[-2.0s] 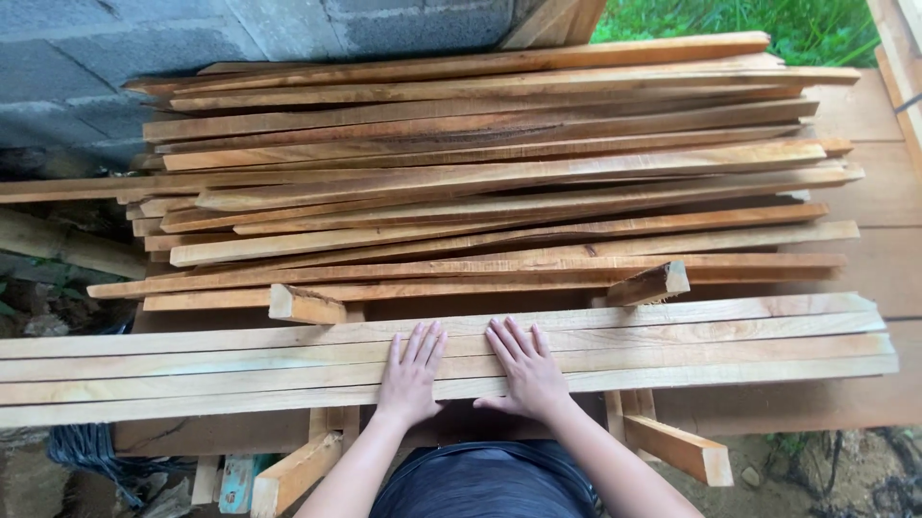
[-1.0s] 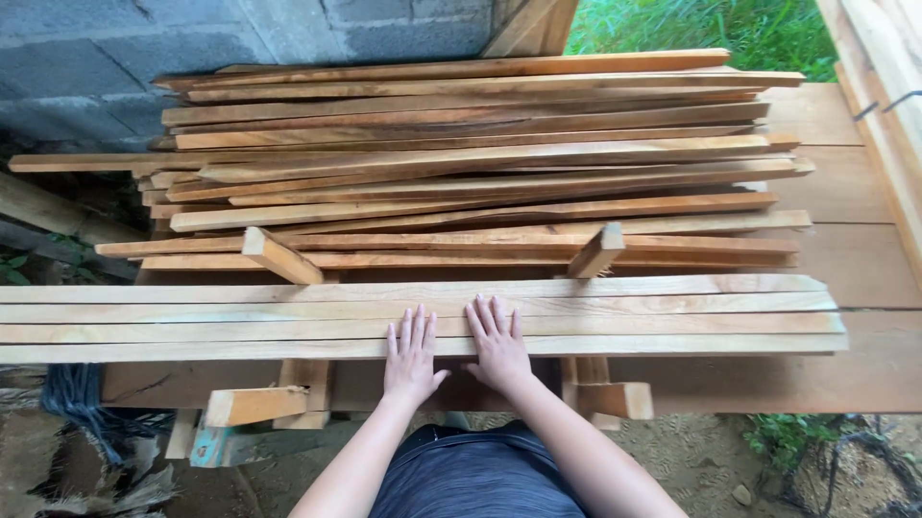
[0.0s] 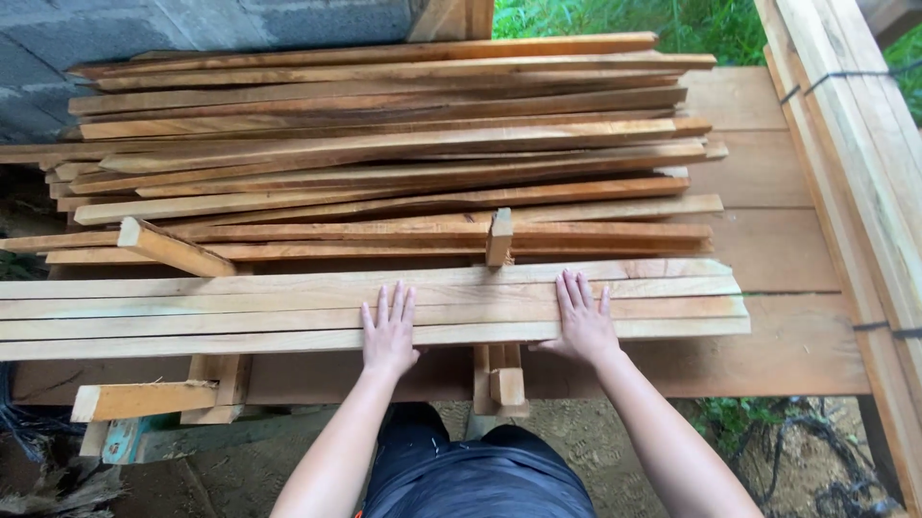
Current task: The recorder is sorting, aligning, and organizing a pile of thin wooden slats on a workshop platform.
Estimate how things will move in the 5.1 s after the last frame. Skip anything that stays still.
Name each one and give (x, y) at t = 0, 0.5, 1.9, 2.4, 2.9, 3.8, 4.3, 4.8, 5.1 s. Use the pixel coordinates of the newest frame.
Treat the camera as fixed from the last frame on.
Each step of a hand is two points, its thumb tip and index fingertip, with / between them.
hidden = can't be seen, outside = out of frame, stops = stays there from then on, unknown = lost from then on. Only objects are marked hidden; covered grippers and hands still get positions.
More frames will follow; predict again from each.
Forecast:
bundle of pale wooden slats: (386, 309) (322, 307) (307, 327) (320, 329) (275, 336) (361, 323) stops
left hand: (416, 352)/(411, 284) (249, 437)/(253, 427) (140, 371)/(184, 368) (136, 362)/(177, 379) (103, 345)/(89, 324) (354, 368)/(362, 292) stops
right hand: (535, 350)/(562, 275) (378, 330)/(386, 292) (83, 332)/(155, 306) (83, 332)/(126, 300) (258, 329)/(266, 312) (453, 362)/(452, 350) (459, 358)/(462, 344) stops

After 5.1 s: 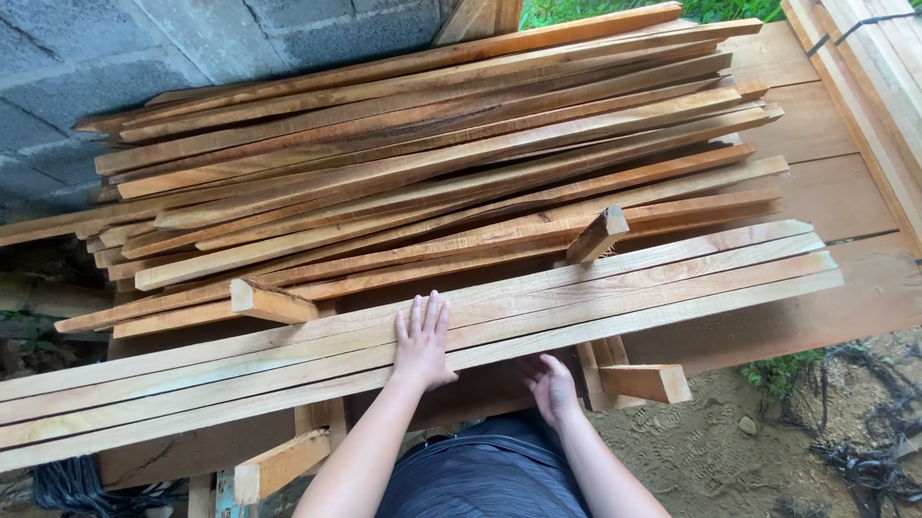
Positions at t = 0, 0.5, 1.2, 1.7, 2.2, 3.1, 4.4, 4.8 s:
bundle of pale wooden slats: (439, 332) (440, 333) (432, 364) (436, 364) (429, 356) (438, 340) stops
left hand: (453, 382)/(444, 301) (452, 385)/(444, 303) (386, 382)/(403, 391) (399, 373)/(412, 382) (436, 396)/(425, 404) (435, 390)/(441, 307) stops
right hand: (544, 355)/(533, 347) (529, 368)/(518, 373) (412, 357)/(430, 321) (425, 347)/(439, 314) (424, 331)/(435, 303) (545, 369)/(543, 357) (468, 382)/(460, 380) (454, 382)/(444, 383)

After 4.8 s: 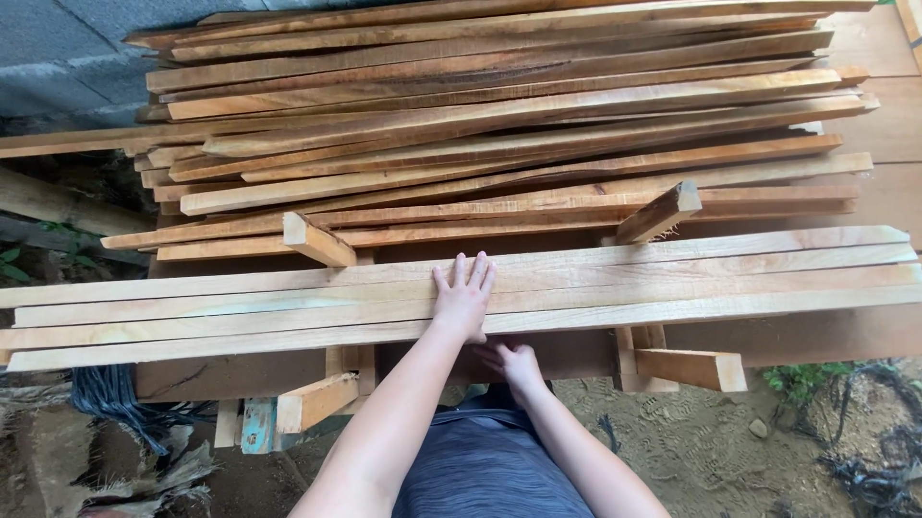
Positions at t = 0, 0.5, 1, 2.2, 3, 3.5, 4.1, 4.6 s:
bundle of pale wooden slats: (480, 295) (478, 295) (478, 291) (486, 304) (487, 332) stops
left hand: (478, 343)/(492, 263) (478, 344)/(493, 263) (482, 342)/(489, 258) (504, 318)/(479, 262) (483, 289)/(461, 295) (479, 293)/(461, 290) stops
right hand: (495, 339)/(483, 340) (498, 339)/(485, 340) (493, 341)/(479, 340) (489, 259)/(513, 277) (494, 284)/(516, 295) (492, 288)/(519, 295) (501, 292)/(514, 299) (476, 294)/(489, 297)

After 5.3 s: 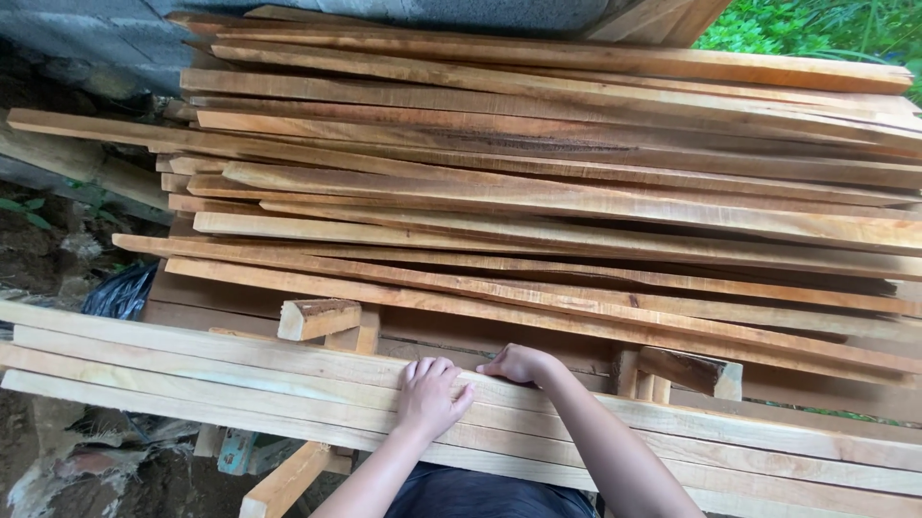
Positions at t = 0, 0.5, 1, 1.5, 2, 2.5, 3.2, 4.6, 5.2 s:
bundle of pale wooden slats: (475, 423) (470, 421) (475, 429) (468, 428) (466, 425) (462, 424) (462, 422) (453, 444) (452, 447)
left hand: (471, 385)/(457, 370) (470, 384)/(453, 367) (453, 464)/(465, 389) (458, 460)/(466, 387) (458, 456)/(465, 386) (458, 461)/(466, 387) (453, 456)/(465, 383) (392, 431)/(408, 423) (403, 430)/(406, 433)
right hand: (475, 371)/(487, 374) (480, 364)/(498, 374) (479, 452)/(518, 389) (479, 475)/(508, 400) (481, 474)/(501, 402) (482, 470)/(505, 395) (483, 468)/(506, 393) (416, 427)/(449, 371) (423, 430)/(453, 372)

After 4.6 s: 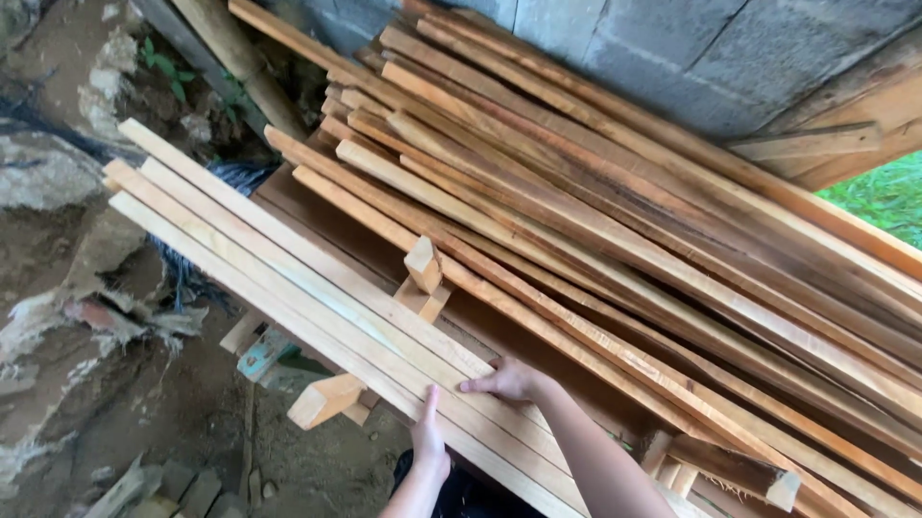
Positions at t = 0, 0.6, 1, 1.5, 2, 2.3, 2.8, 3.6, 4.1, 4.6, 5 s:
bundle of pale wooden slats: (483, 424) (480, 427) (485, 424) (478, 419) (410, 387) (415, 392) (404, 379) (394, 358) (417, 367) (492, 420) (495, 419)
left hand: (430, 388)/(434, 394) (439, 392)/(427, 402) (444, 398)/(441, 406) (430, 417)/(436, 422) (289, 316)/(308, 329) (272, 308)/(307, 303) (280, 309)/(309, 314) (278, 311)/(310, 311) (272, 339)/(286, 347) (526, 401)/(516, 368) (533, 388)/(508, 382)
right hand: (460, 392)/(491, 364) (467, 397)/(496, 367) (466, 398)/(503, 367) (459, 396)/(482, 359) (343, 308)/(368, 272) (320, 281)/(354, 265) (317, 275)/(358, 278) (305, 272)/(339, 276) (363, 320)/(376, 289) (540, 414)/(569, 417) (542, 410)/(568, 424)

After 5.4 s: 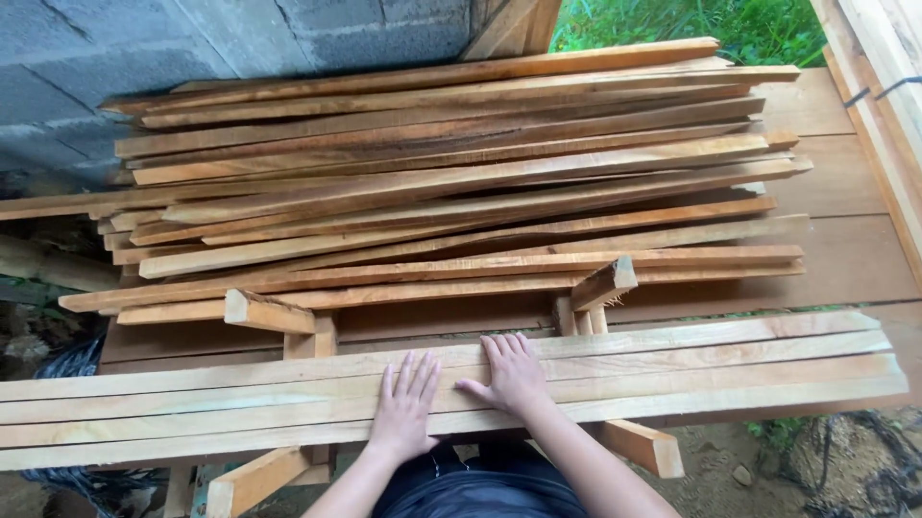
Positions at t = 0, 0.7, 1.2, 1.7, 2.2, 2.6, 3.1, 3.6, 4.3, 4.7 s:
bundle of pale wooden slats: (439, 391) (452, 391) (446, 379) (446, 379) (446, 379) (446, 379) (446, 379) (424, 392) (378, 409) (367, 405)
black tie strap: hidden hidden hidden hidden hidden (114, 488) (124, 406) (249, 348) (321, 339) (315, 368)
left hand: (442, 448)/(434, 365) (444, 441)/(417, 375) outside/(251, 517) (76, 514)/(86, 500) (64, 508)/(71, 481) (60, 497)/(65, 474) (91, 498)/(66, 480) (148, 473)/(199, 449) (141, 468)/(199, 429) (224, 469)/(245, 456)
right hand: (456, 386)/(487, 335) (436, 369)/(472, 348) (255, 424)/(259, 407) outside/(92, 509) (179, 471)/(183, 441) (106, 503)/(119, 488) (167, 396)/(179, 394) (243, 347)/(257, 354) (257, 363)/(278, 367) (255, 343)/(259, 345)

